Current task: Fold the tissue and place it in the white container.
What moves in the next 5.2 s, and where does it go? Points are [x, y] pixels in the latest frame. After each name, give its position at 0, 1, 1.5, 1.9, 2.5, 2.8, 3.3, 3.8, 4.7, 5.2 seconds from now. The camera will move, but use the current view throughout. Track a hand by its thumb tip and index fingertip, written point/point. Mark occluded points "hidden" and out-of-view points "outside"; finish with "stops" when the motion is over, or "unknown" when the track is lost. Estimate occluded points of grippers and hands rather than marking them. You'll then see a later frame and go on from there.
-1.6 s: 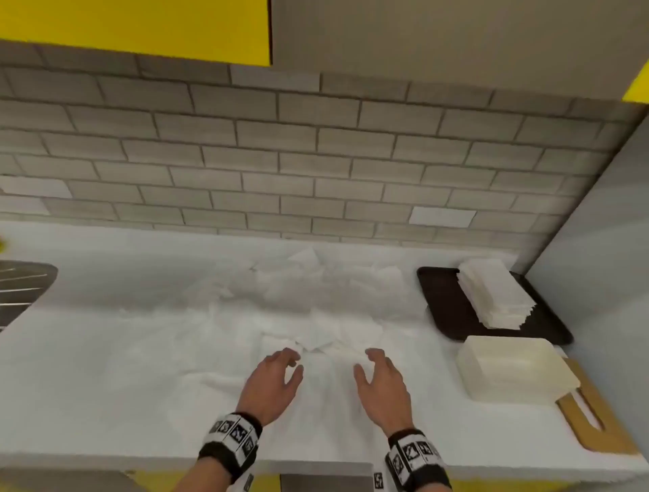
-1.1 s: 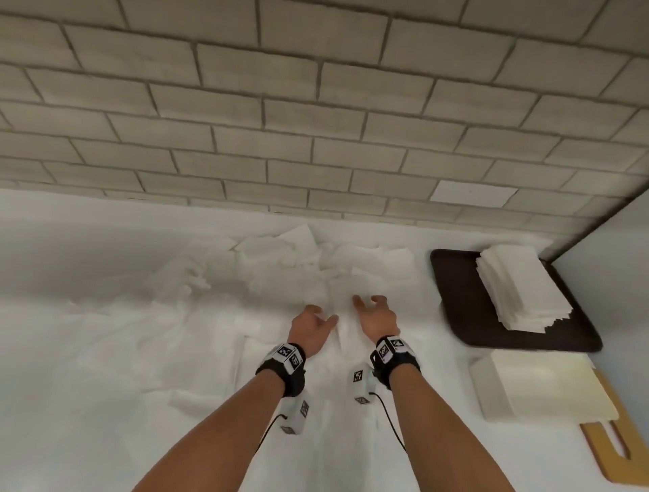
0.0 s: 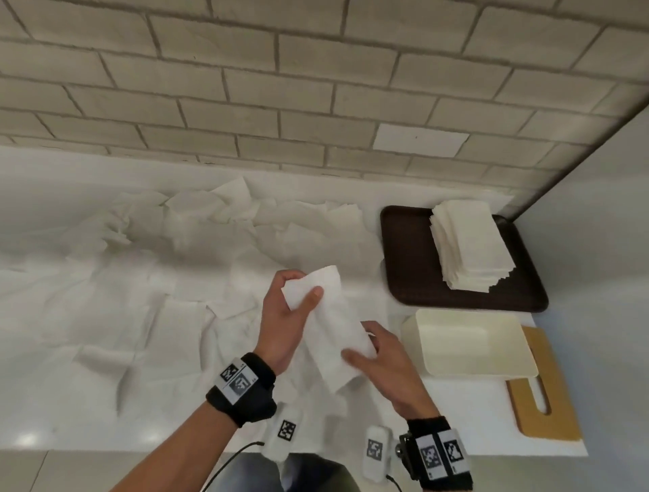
white tissue: [330, 327] [477, 350] [477, 350] [477, 350] hidden hidden hidden hidden hidden hidden
white tissue: hidden [290, 313] [269, 281] [293, 338] [354, 352] [380, 363] [410, 350] [401, 371] [416, 350] [463, 338]
white tissue: hidden hidden [323, 304] [369, 294] [453, 349] [502, 362] [502, 362] [502, 362] hidden hidden
left hand: [318, 288]/[306, 279] [284, 284]/[299, 280] [266, 246]/[256, 244] [294, 309]/[287, 315] [352, 324]/[354, 323] [382, 326]/[383, 317] [408, 345]/[412, 332] [400, 362]/[406, 355] [399, 350]/[409, 332] [340, 272]/[338, 263]
right hand: [343, 349]/[351, 327] [376, 302]/[383, 298] [341, 289]/[352, 296] [395, 274]/[389, 267] [486, 341]/[478, 336] [387, 324]/[399, 316] [440, 332]/[446, 308] [430, 358]/[438, 338] [435, 348]/[446, 343] [508, 356]/[501, 350]

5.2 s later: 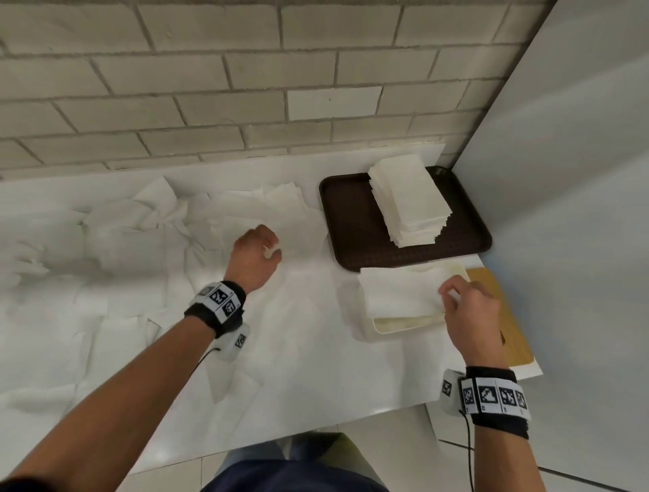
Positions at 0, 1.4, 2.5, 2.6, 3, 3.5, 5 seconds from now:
white tissue: hidden [218, 238] [387, 278] [411, 279] [429, 287] [404, 309] [404, 309]
left hand: [278, 253]/[274, 245] [233, 223]/[246, 243] [348, 249]/[338, 253] [359, 254]/[351, 256] [380, 265]/[364, 264] [276, 295]/[287, 260] [216, 245]/[211, 243]
right hand: [452, 298]/[444, 294] [258, 238]/[258, 230] [413, 288]/[424, 273] [445, 280]/[456, 272] [458, 285]/[481, 280] [438, 281]/[434, 273] [348, 246]/[356, 247]

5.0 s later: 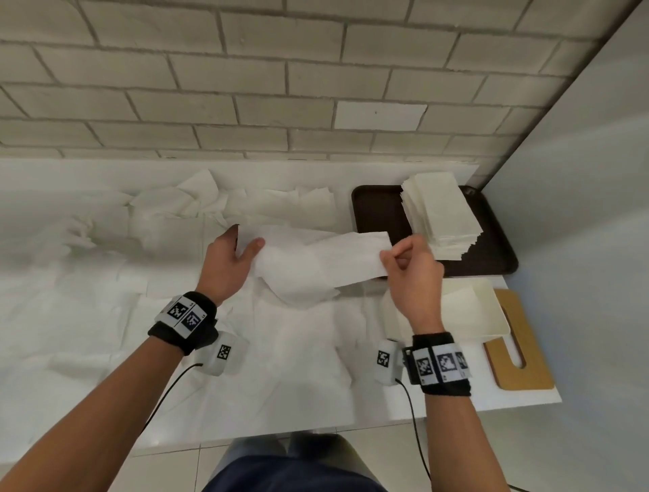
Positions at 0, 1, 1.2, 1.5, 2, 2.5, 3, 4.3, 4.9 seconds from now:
white tissue: [340, 260] [405, 275] [437, 266] [432, 313] [442, 325] hidden hidden hidden hidden
white tissue: [286, 272] [448, 224] [419, 225] [422, 254] [461, 274] [434, 316] [483, 318] hidden hidden
white tissue: hidden hidden hidden hidden hidden [335, 329] [367, 283] [448, 310] [454, 320]
left hand: [261, 237]/[254, 235] [398, 198]/[374, 214] [379, 207]/[366, 215] [390, 229]/[373, 240] [429, 247]/[417, 252] [340, 333]/[342, 298] [365, 258]/[365, 268] [420, 315]/[423, 296] [294, 307]/[279, 268]
right hand: [386, 252]/[394, 254] [409, 299]/[415, 277] [465, 289]/[464, 294] [480, 309]/[482, 313] [485, 273]/[479, 264] [459, 316]/[482, 298] [392, 284]/[408, 266] [482, 293]/[490, 296] [405, 292]/[412, 288]

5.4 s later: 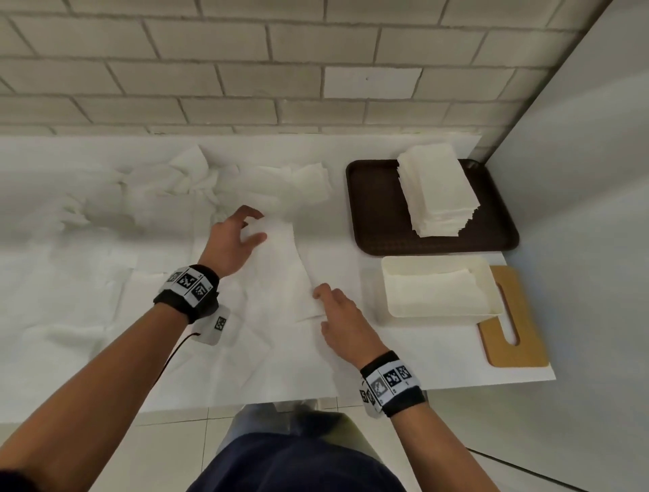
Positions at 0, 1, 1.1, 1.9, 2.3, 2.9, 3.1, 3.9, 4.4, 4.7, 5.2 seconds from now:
white tissue: [278, 269] [263, 273] [265, 261] [288, 293] [308, 296] [337, 269] [331, 253] [299, 288] [298, 279] [338, 260] [424, 291]
left hand: [264, 234]/[258, 219] [259, 262]/[249, 251] [260, 269]/[257, 259] [265, 261]/[274, 268] [286, 265]/[287, 272] [291, 258]/[289, 227] [320, 271]/[320, 238] [276, 285]/[279, 275] [275, 284]/[287, 268] [298, 248]/[295, 245] [287, 295]/[258, 258]
right hand: [330, 324]/[316, 297] [282, 282]/[292, 267] [273, 278]/[298, 250] [314, 281]/[321, 278] [339, 259]/[340, 263] [367, 234]/[367, 227] [367, 226]/[369, 222] [335, 299]/[327, 278] [348, 291]/[334, 272] [378, 258]/[382, 241] [464, 286]/[467, 269]

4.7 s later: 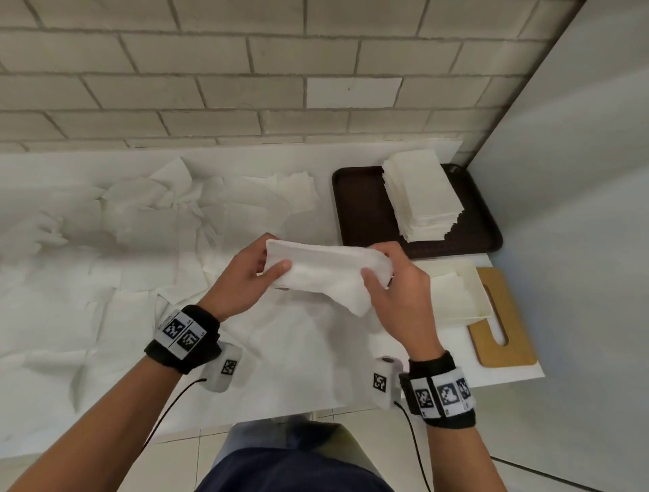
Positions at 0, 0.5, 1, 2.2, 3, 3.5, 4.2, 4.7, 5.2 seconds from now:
white tissue: [329, 272] [415, 297] [436, 300] hidden hidden hidden hidden hidden hidden
white tissue: hidden [268, 305] [322, 289] [427, 297] [419, 298] stops
white tissue: hidden hidden hidden hidden [252, 258] [212, 273] [227, 264] [229, 294] [292, 270]
left hand: [288, 261]/[285, 258] [278, 307]/[247, 271] [316, 301]/[313, 291] [397, 299]/[404, 268] [260, 261]/[228, 243] [227, 276]/[223, 279] [237, 282]/[251, 278] [232, 275]/[249, 275] [261, 302]/[253, 267]
right hand: [369, 268]/[371, 251] [454, 291]/[456, 273] [318, 304]/[344, 241] [462, 288]/[471, 284] [314, 256]/[319, 256] [266, 271]/[294, 259] [260, 274]/[259, 253] [247, 305]/[263, 283] [319, 266]/[328, 249]

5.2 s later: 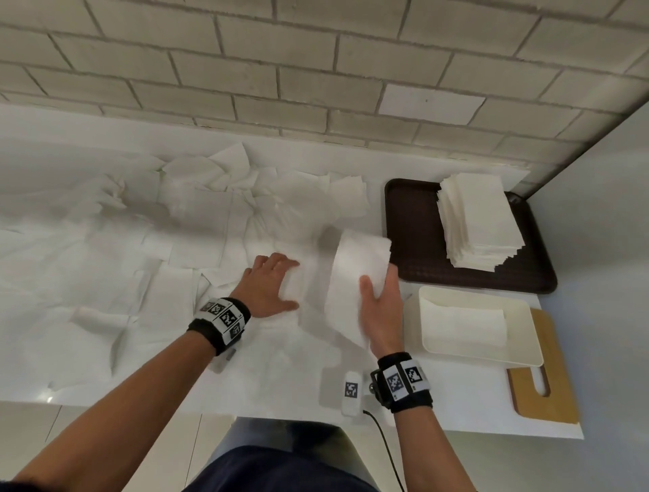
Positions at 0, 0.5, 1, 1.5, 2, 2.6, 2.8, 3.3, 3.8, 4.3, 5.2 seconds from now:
white tissue: [357, 284] [347, 315] [347, 315] [347, 315] [347, 315] [348, 313] [350, 325] [517, 411] [506, 337] [470, 314] [470, 314]
white tissue: [282, 304] [285, 309] [318, 305] [341, 318] [342, 312] [344, 304] [343, 313] [475, 381] [498, 334] [470, 314] [470, 314]
white tissue: hidden hidden hidden [277, 352] [312, 322] [344, 304] [343, 313] [474, 380] [497, 334] [470, 314] [470, 314]
white tissue: hidden hidden hidden hidden hidden hidden hidden hidden [333, 198] [333, 198] [333, 249]
left hand: [299, 302]/[296, 265] [299, 292]/[297, 287] [328, 262]/[324, 249] [247, 360]/[277, 327] [306, 302]/[311, 296] [331, 294]/[320, 290] [352, 289]/[317, 267] [439, 331]/[452, 274] [458, 303]/[455, 285] [327, 241]/[311, 212] [318, 256]/[312, 241]
right hand: [365, 277]/[377, 261] [325, 291]/[340, 272] [324, 289]/[334, 281] [361, 302]/[373, 281] [339, 315]/[369, 311] [353, 305]/[361, 306] [358, 309]/[358, 302] [453, 353]/[442, 315] [509, 327]/[533, 309] [457, 274]/[473, 265] [368, 245]/[367, 237]

